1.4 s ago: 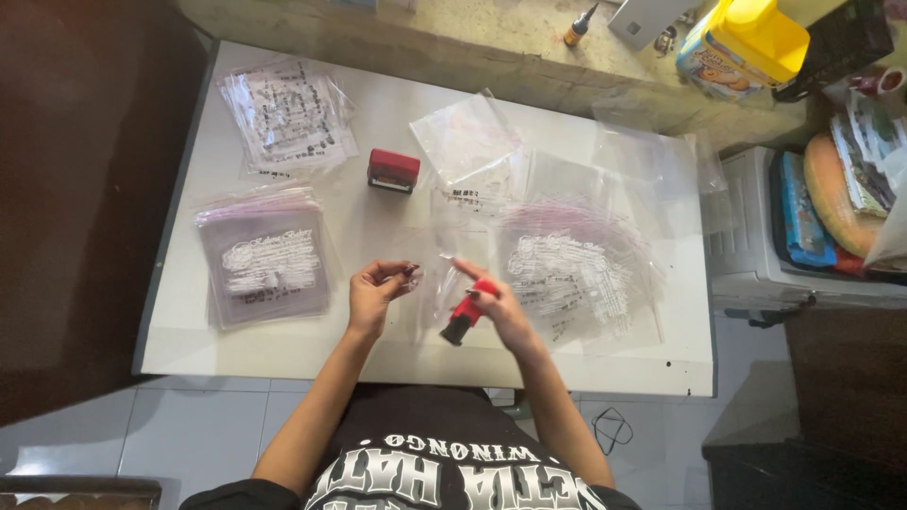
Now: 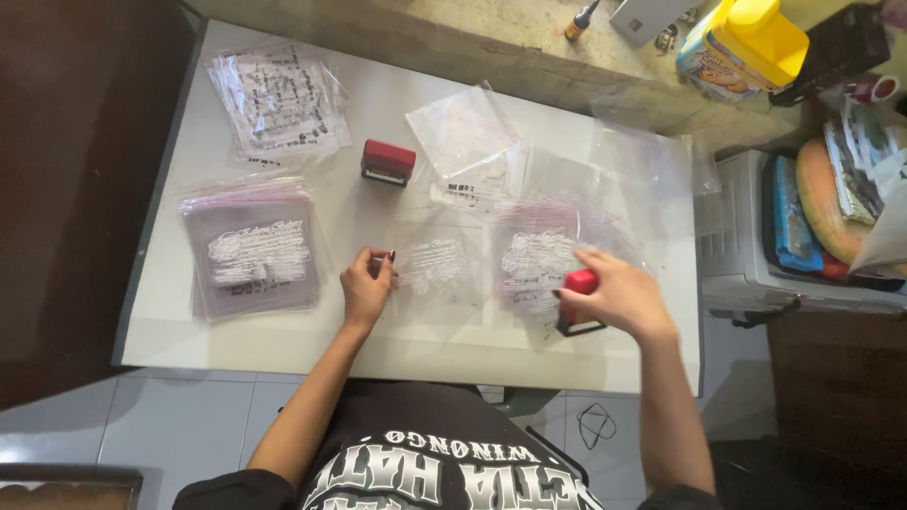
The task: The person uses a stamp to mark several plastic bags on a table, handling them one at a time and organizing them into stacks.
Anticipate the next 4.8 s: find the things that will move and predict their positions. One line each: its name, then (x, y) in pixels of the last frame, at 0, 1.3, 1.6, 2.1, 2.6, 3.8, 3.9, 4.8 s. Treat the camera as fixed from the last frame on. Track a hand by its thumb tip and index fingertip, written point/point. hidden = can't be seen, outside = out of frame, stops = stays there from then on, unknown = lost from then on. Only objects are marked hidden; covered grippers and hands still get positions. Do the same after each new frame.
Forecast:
red self-inking stamp: (580, 302) (440, 296) (457, 311) (466, 305) (421, 310) (361, 221) stops
clear printed plastic bag: (437, 269) (437, 259) (434, 259) (377, 274) (289, 250) (393, 318) (421, 321) (554, 342)
left hand: (390, 259)/(393, 259) (389, 257)/(387, 255) (385, 255)/(385, 251) (334, 254)/(336, 247) (284, 245)/(281, 240) (343, 285)/(333, 255) (386, 292)/(378, 259) (535, 318)/(524, 312)
right hand: (561, 297)/(575, 258) (424, 296)/(444, 285) (446, 316)/(458, 305) (450, 306)/(468, 299) (404, 309)/(425, 297) (461, 346)/(441, 284) (530, 365)/(469, 308) (596, 344)/(587, 327)

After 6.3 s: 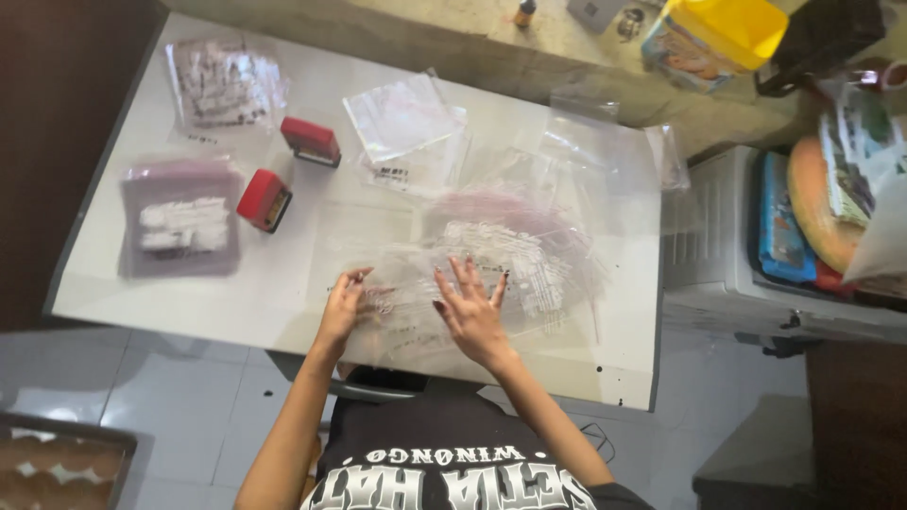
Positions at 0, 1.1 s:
right hand: (434, 302)/(432, 271) (384, 318)/(378, 288)

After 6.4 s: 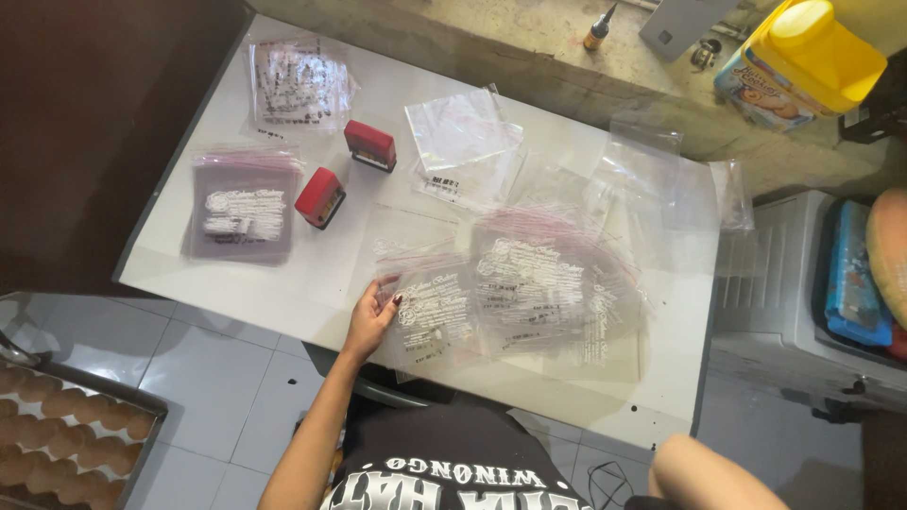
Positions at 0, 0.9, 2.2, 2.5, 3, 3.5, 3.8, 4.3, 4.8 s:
right hand: outside/(686, 506) (498, 287)/(510, 255) (421, 315)/(419, 285) (426, 312)/(431, 284) (495, 280)/(517, 243) (450, 314)/(452, 286) (440, 319)/(448, 288) (529, 293)/(524, 267) (484, 286)/(507, 249)

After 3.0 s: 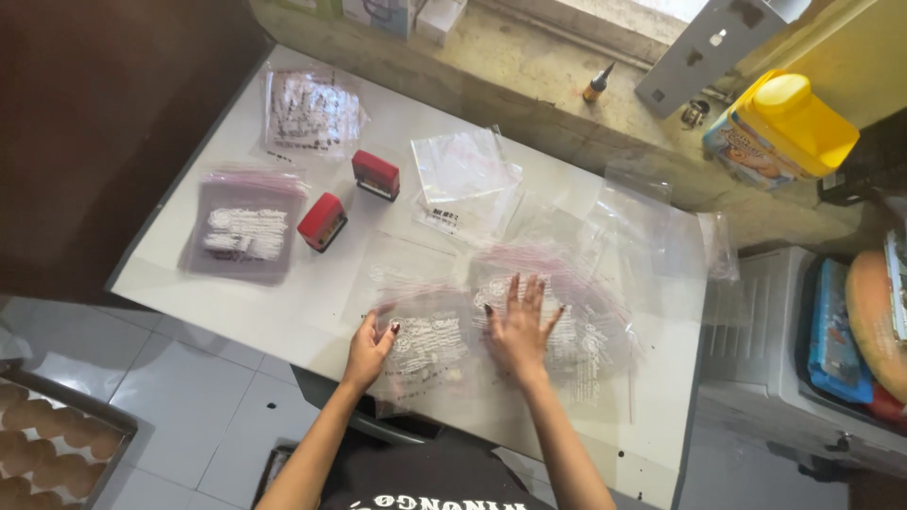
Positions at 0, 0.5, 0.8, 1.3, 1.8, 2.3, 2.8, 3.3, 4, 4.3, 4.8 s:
left hand: (395, 333)/(390, 309) (391, 317)/(397, 305) (402, 329)/(394, 302) (399, 330)/(394, 303) (397, 331)/(391, 305) (384, 317)/(393, 308) (393, 329)/(390, 306) (391, 320)/(395, 307) (381, 322)/(391, 313) (397, 335)/(394, 310) (395, 334)/(393, 315)
right hand: (491, 308)/(513, 272) (446, 340)/(449, 312) (436, 345)/(445, 314) (524, 321)/(519, 296) (480, 313)/(503, 278) (433, 346)/(437, 319) (500, 310)/(529, 287) (427, 348)/(444, 319) (395, 340)/(416, 307) (503, 295)/(537, 268) (401, 381)/(409, 342)

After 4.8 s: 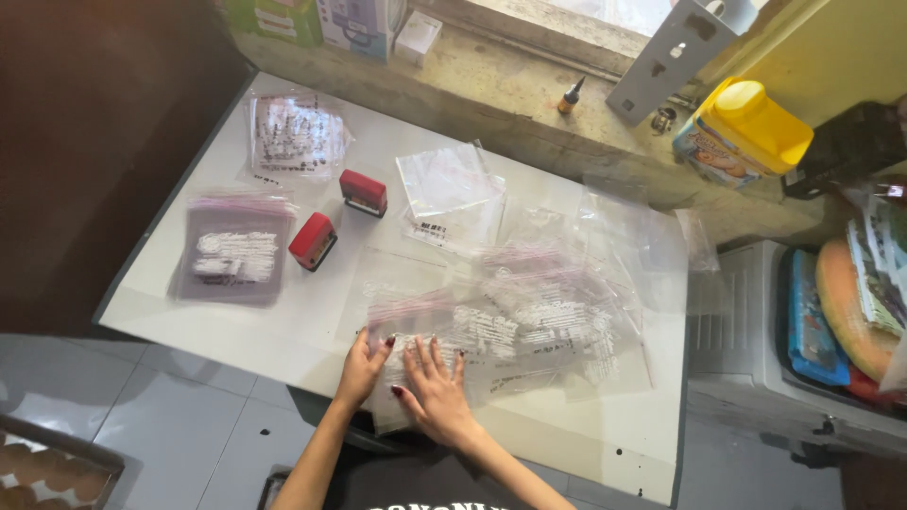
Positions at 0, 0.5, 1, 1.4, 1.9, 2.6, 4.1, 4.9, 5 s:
left hand: (389, 344)/(385, 325) (379, 342)/(382, 319) (388, 340)/(388, 322) (389, 346)/(388, 324) (379, 336)/(389, 323) (382, 336)/(390, 328) (371, 339)/(382, 338) (386, 337)/(383, 330) (390, 339)/(383, 330)
right hand: (397, 390)/(403, 351) (488, 322)/(489, 293) (402, 384)/(410, 340) (524, 329)/(536, 295) (389, 378)/(409, 333) (453, 343)/(454, 311) (456, 335)/(444, 306) (461, 319)/(463, 297) (472, 316)/(482, 298)

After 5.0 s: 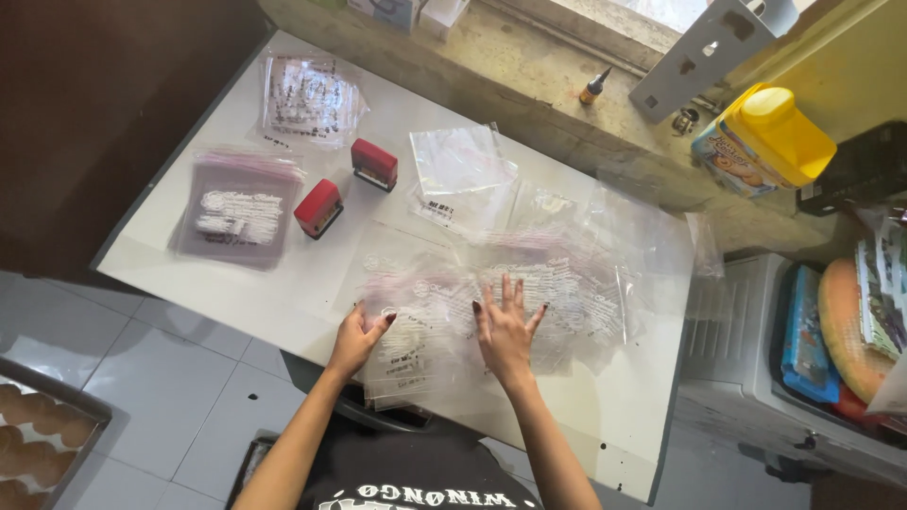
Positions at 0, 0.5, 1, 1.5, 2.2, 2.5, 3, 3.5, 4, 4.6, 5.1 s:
left hand: (388, 320)/(382, 310) (373, 316)/(371, 301) (375, 311)/(378, 292) (375, 312)/(379, 296) (367, 312)/(379, 310) (380, 324)/(378, 313) (372, 315)/(379, 301) (390, 320)/(380, 303) (373, 310)/(387, 302) (377, 319)/(382, 311) (382, 326)/(381, 330)
right hand: (474, 305)/(484, 287) (433, 332)/(436, 301) (391, 328)/(414, 287) (394, 337)/(395, 325) (398, 386)/(390, 377) (477, 314)/(509, 277) (430, 348)/(437, 312) (488, 310)/(522, 272) (425, 354)/(423, 321) (523, 312)/(525, 292) (444, 324)/(450, 288)

